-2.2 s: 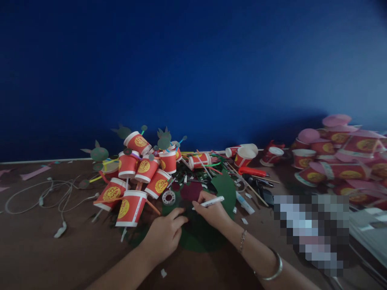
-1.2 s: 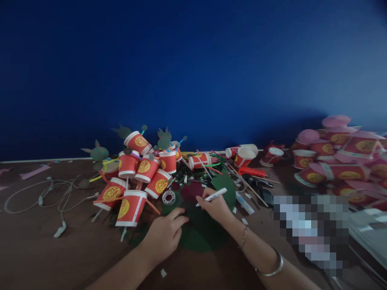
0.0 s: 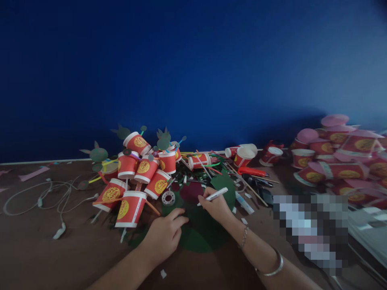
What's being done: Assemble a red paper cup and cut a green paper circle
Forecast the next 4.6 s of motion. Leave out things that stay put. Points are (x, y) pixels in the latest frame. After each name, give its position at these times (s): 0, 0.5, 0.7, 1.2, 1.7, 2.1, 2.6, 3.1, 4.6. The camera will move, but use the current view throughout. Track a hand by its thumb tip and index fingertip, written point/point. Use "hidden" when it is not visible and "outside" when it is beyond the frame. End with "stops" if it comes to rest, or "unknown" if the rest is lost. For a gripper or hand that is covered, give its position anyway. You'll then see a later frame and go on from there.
white marker pen: (213, 196) (214, 196) (213, 196) (209, 199) (208, 198) (207, 199) (207, 200) (206, 200) (216, 200)
left hand: (175, 227)/(189, 222) (176, 226)/(189, 222) (175, 226)/(189, 222) (175, 226)/(189, 223) (176, 226)/(189, 223) (176, 227)/(189, 223) (176, 226)/(189, 223) (176, 226)/(189, 223) (185, 236)/(194, 220)
right hand: (199, 197)/(206, 202) (200, 197)/(207, 202) (201, 197)/(207, 202) (195, 200)/(202, 205) (194, 197)/(201, 203) (192, 200)/(200, 205) (192, 202)/(199, 205) (190, 203)/(198, 206) (201, 202)/(209, 207)

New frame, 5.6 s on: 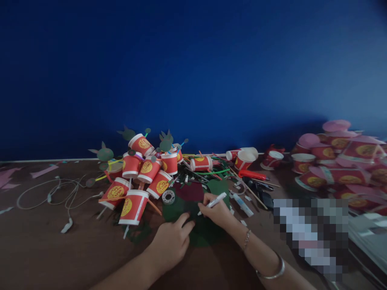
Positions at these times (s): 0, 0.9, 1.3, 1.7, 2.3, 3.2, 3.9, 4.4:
white marker pen: (213, 203) (214, 203) (214, 203) (213, 202) (213, 203) (213, 202) (220, 198) (217, 201)

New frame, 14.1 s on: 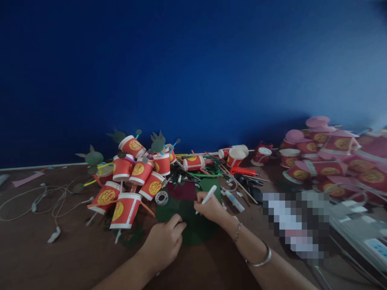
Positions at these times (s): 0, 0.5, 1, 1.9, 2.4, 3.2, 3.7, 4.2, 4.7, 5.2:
right hand: (196, 203)/(202, 206) (194, 201)/(200, 206) (194, 199)/(200, 205) (195, 202)/(201, 206) (194, 199)/(200, 205) (191, 206)/(198, 208) (190, 205)/(198, 208) (188, 202)/(196, 207) (192, 206)/(199, 208) (191, 206)/(199, 209)

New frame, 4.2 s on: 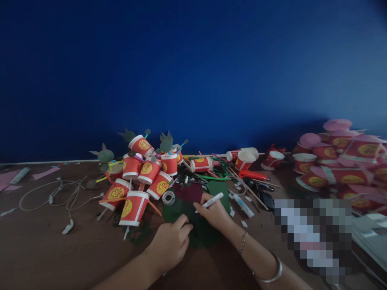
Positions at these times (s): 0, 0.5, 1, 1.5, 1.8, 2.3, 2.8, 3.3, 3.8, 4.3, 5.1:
white marker pen: (210, 202) (211, 203) (210, 203) (209, 203) (210, 202) (232, 194) (232, 194) (214, 204) (190, 186) (198, 201) (210, 200)
white marker cap: (186, 180) (186, 180) (186, 180) (186, 180) (186, 180) (186, 180) (186, 180) (186, 180) (184, 192) (182, 206) (187, 209)
left hand: (184, 234)/(193, 230) (184, 234)/(193, 230) (184, 234)/(193, 229) (184, 234)/(193, 231) (184, 233)/(193, 230) (187, 239)/(197, 234) (188, 244)/(197, 234) (185, 240)/(198, 235) (175, 224)/(184, 223) (179, 210)/(182, 206) (180, 215)/(185, 215)
right hand: (195, 204)/(203, 209) (198, 208)/(206, 211) (198, 208)/(206, 211) (196, 206)/(205, 210) (196, 206)/(206, 210) (216, 184)/(219, 192) (217, 183)/(217, 193) (203, 193)/(200, 193) (190, 186)/(185, 181) (182, 204)/(183, 199) (207, 187)/(204, 203)

